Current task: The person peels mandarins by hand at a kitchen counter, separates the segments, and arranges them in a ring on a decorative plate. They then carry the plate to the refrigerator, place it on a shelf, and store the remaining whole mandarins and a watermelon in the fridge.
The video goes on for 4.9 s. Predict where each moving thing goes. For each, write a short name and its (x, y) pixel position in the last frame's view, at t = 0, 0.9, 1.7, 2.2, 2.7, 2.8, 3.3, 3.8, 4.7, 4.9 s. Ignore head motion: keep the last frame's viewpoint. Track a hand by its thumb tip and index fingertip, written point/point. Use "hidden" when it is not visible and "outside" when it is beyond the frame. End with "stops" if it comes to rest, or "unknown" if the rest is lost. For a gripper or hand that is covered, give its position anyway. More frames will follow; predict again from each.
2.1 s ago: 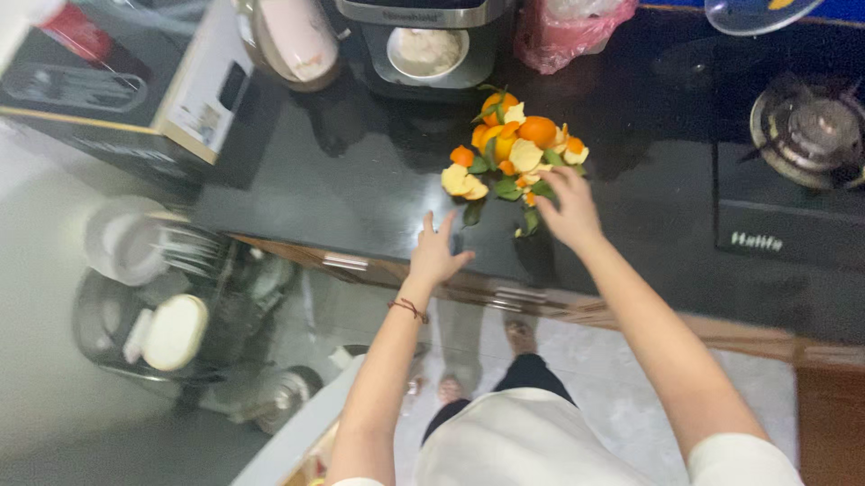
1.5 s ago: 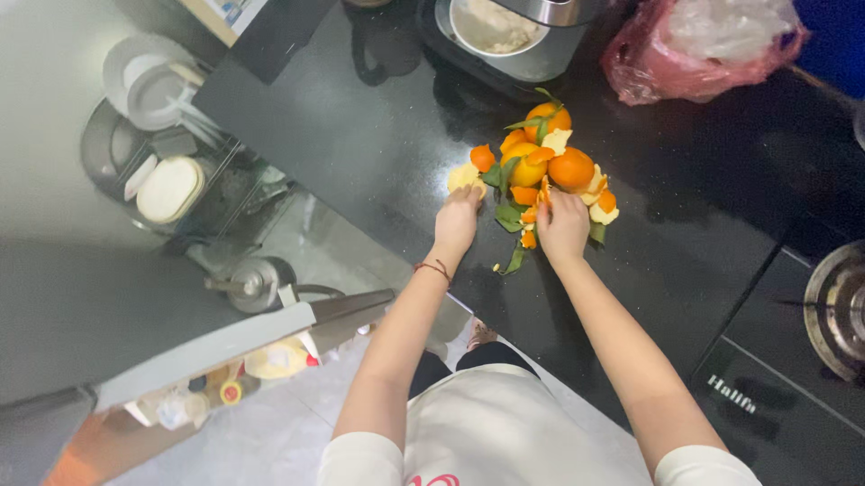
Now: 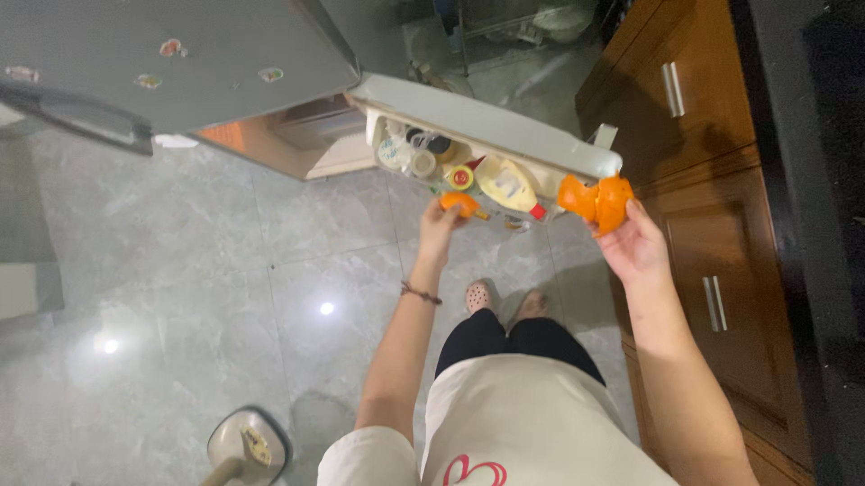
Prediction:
oval mandarin peel piece: (461, 205) (542, 187) (538, 188) (541, 180) stops
large curved mandarin peel: (577, 197) (591, 222) (564, 202) (448, 162) (477, 161) (477, 163) (465, 159) (462, 156) (473, 155) (475, 155)
round ragged mandarin peel: (612, 203) (623, 225) (592, 205) (558, 195) (568, 214) (567, 218) (564, 218) (563, 207) (578, 210) (568, 205)
left hand: (458, 202)/(459, 195) (537, 198)/(544, 186) (539, 206)/(544, 189) (441, 174)/(437, 169) (476, 156)/(473, 149) (474, 162)/(467, 159) (454, 158)/(445, 170) (468, 186)/(449, 165) (489, 174)/(489, 168) (507, 186)/(506, 176)
right hand: (633, 204)/(618, 186) (637, 236)/(622, 221) (607, 213)/(596, 200) (572, 200)/(557, 188) (585, 221)/(572, 208) (583, 224)/(570, 212) (581, 226)/(569, 213) (580, 216)/(568, 204) (594, 219)/(583, 206) (584, 213)/(573, 199)

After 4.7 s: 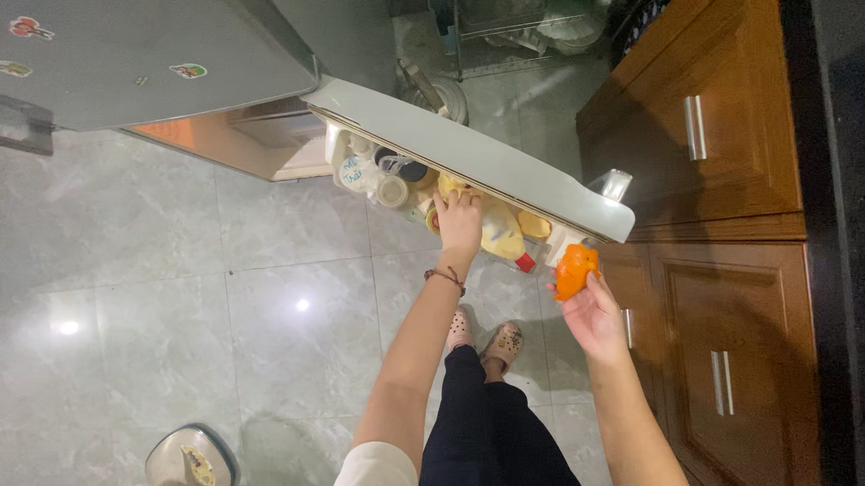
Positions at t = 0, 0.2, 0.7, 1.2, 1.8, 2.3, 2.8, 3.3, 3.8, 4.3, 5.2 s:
round ragged mandarin peel: (576, 270) (565, 264) (484, 257) (481, 230) (488, 224) (483, 242) stops
small mandarin peel piece: hidden hidden (502, 268) (543, 272) (565, 270) (454, 274) (382, 213) hidden hidden hidden hidden
left hand: (474, 206)/(474, 197) (493, 224)/(493, 212) (477, 255)/(478, 253) (485, 250)/(486, 245) (507, 254)/(498, 235) (453, 278)/(452, 273) (385, 209)/(384, 201) (409, 220)/(402, 189) (489, 309)/(499, 293) (753, 459)/(768, 445) outside
right hand: (592, 274)/(580, 254) (582, 266)/(570, 247) (508, 251)/(496, 253) (553, 264)/(543, 257) (579, 272)/(577, 266) (508, 283)/(499, 276) (436, 261)/(428, 256) (459, 279)/(452, 271) (573, 310)/(564, 288) outside outside

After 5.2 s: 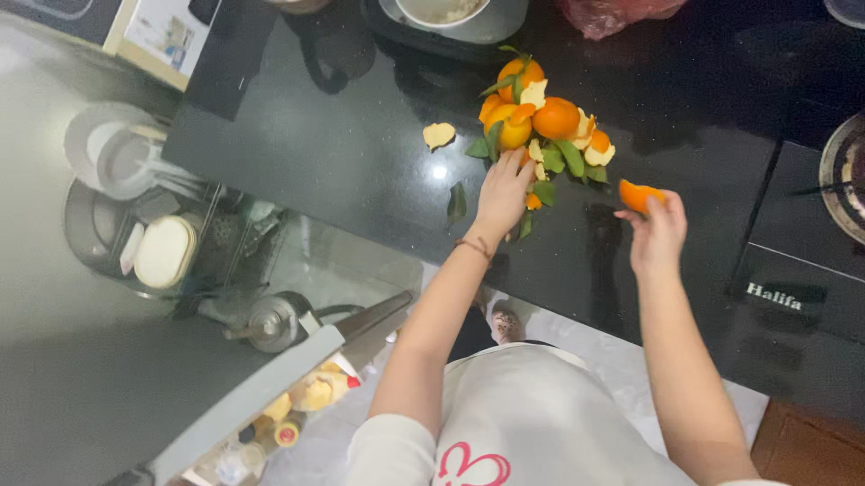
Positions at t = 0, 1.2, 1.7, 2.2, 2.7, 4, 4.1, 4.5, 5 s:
small bunch of mandarin peel scraps: (438, 135) (441, 159) (408, 259) (313, 435) (324, 452) (357, 348) (356, 351) (355, 360) (353, 372)
handful of mandarin peels: (641, 197) (654, 164) (546, 141) (395, 258) (384, 362) (378, 321) (377, 324) stops
torn mandarin peel piece: hidden (629, 171) (536, 138) (385, 252) (387, 366) (376, 331) (375, 333) (372, 339) (366, 330)
left hand: (523, 181)/(533, 157) (451, 155)/(439, 150) (413, 253)/(408, 249) (316, 415)/(318, 413) (323, 436)/(325, 432) (343, 323)/(349, 323) (351, 318)/(353, 320) (386, 310)/(375, 304) (353, 370)/(346, 362)
right hand: (650, 189)/(649, 184) (638, 153)/(636, 143) (554, 128)/(540, 117) (393, 241)/(386, 236) (386, 356)/(381, 350) (380, 323)/(373, 314) (380, 326)/(372, 318) (377, 331)/(367, 322) (371, 325)/(365, 317)

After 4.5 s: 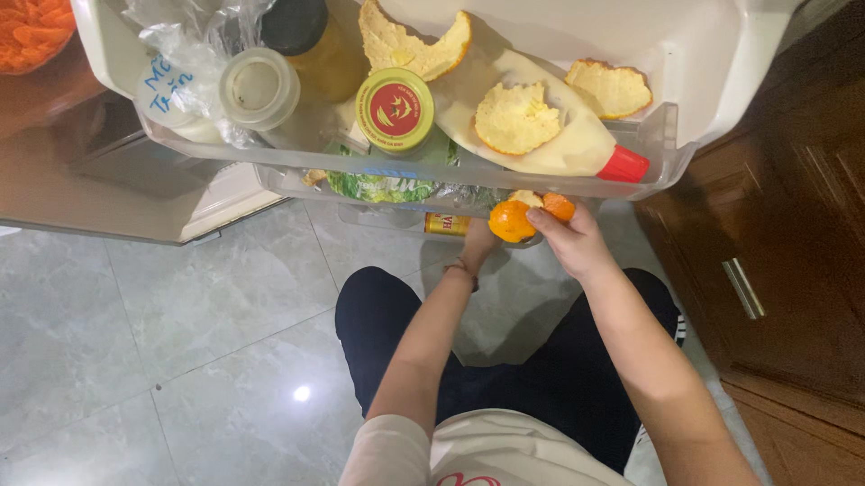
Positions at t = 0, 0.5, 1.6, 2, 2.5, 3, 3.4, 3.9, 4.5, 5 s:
small bunch of mandarin peel scraps: (437, 230) (423, 241) (413, 214) (503, 191) (455, 182) (445, 186) (435, 191) stops
handful of mandarin peels: (551, 207) (547, 196) (607, 202) (637, 221) (586, 211) (555, 210) (573, 218) (572, 210) (517, 186) (623, 193)
torn mandarin peel piece: (511, 220) (505, 204) (557, 205) (595, 215) (539, 212) (500, 218) (508, 224) (499, 220) (278, 104) (327, 96)
left hand: (514, 213)/(506, 194) (418, 241)/(419, 222) (410, 217)/(401, 212) (490, 193)/(492, 175) (445, 208)/(454, 189) (477, 215)/(463, 182) (440, 108)/(365, 29) (395, 200)/(359, 160) (327, 122)/(317, 98) (343, 99)/(353, 68)
right hand: (534, 215)/(530, 190) (527, 199)/(529, 182) (588, 199)/(600, 180) (620, 210)/(628, 196) (564, 204)/(566, 192) (529, 207)/(527, 191) (547, 215)/(547, 194) (542, 207)/(545, 184) (502, 178)/(496, 162) (614, 173)/(613, 163)

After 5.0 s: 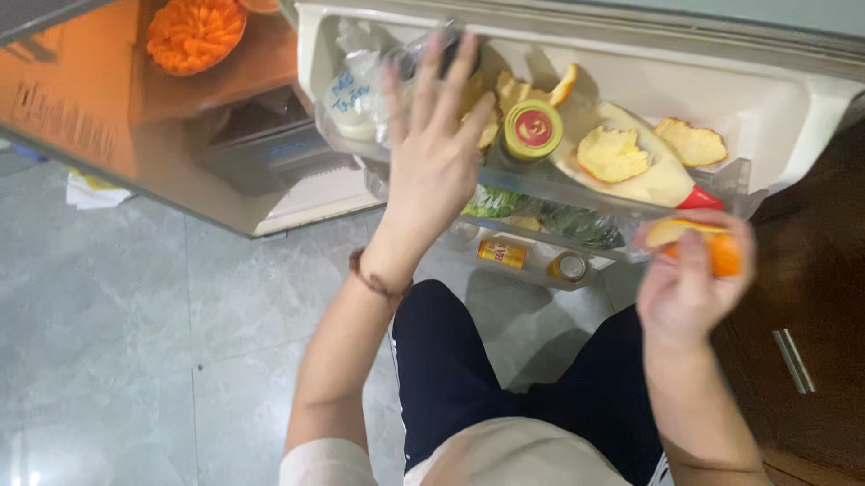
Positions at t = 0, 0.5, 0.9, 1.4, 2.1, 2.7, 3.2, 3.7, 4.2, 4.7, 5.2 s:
handful of mandarin peels: (696, 247) (731, 193) outside outside hidden hidden hidden hidden hidden hidden hidden
left hand: (464, 137)/(476, 114) (711, 212)/(720, 126) outside outside outside unknown
right hand: (689, 229)/(688, 220) (694, 186)/(699, 167) outside unknown

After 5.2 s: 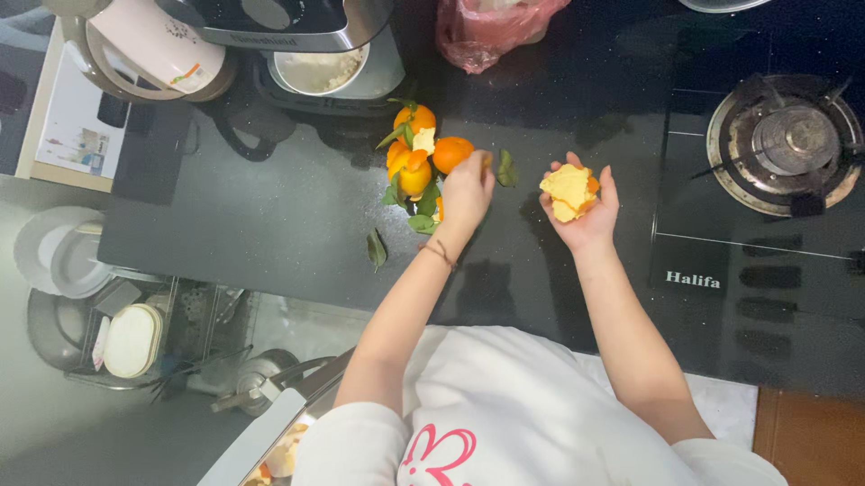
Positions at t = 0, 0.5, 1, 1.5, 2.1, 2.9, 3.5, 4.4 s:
handful of mandarin peels: (570, 190) (556, 181) (553, 177) (525, 183) (539, 177) (545, 184) (524, 198) (517, 193)
left hand: (492, 170)/(490, 156) (504, 196)/(503, 173) (467, 201)/(467, 192) (510, 192)/(509, 166) (451, 210)/(445, 199) (470, 220)/(467, 205) (502, 190)/(494, 167) (506, 188)/(496, 166)
right hand: (610, 163)/(570, 150) (584, 156)/(550, 144) (582, 146)/(545, 138) (550, 153)/(506, 144) (570, 144)/(527, 138) (576, 149)/(532, 143) (551, 159)/(505, 156) (535, 157)/(503, 147)

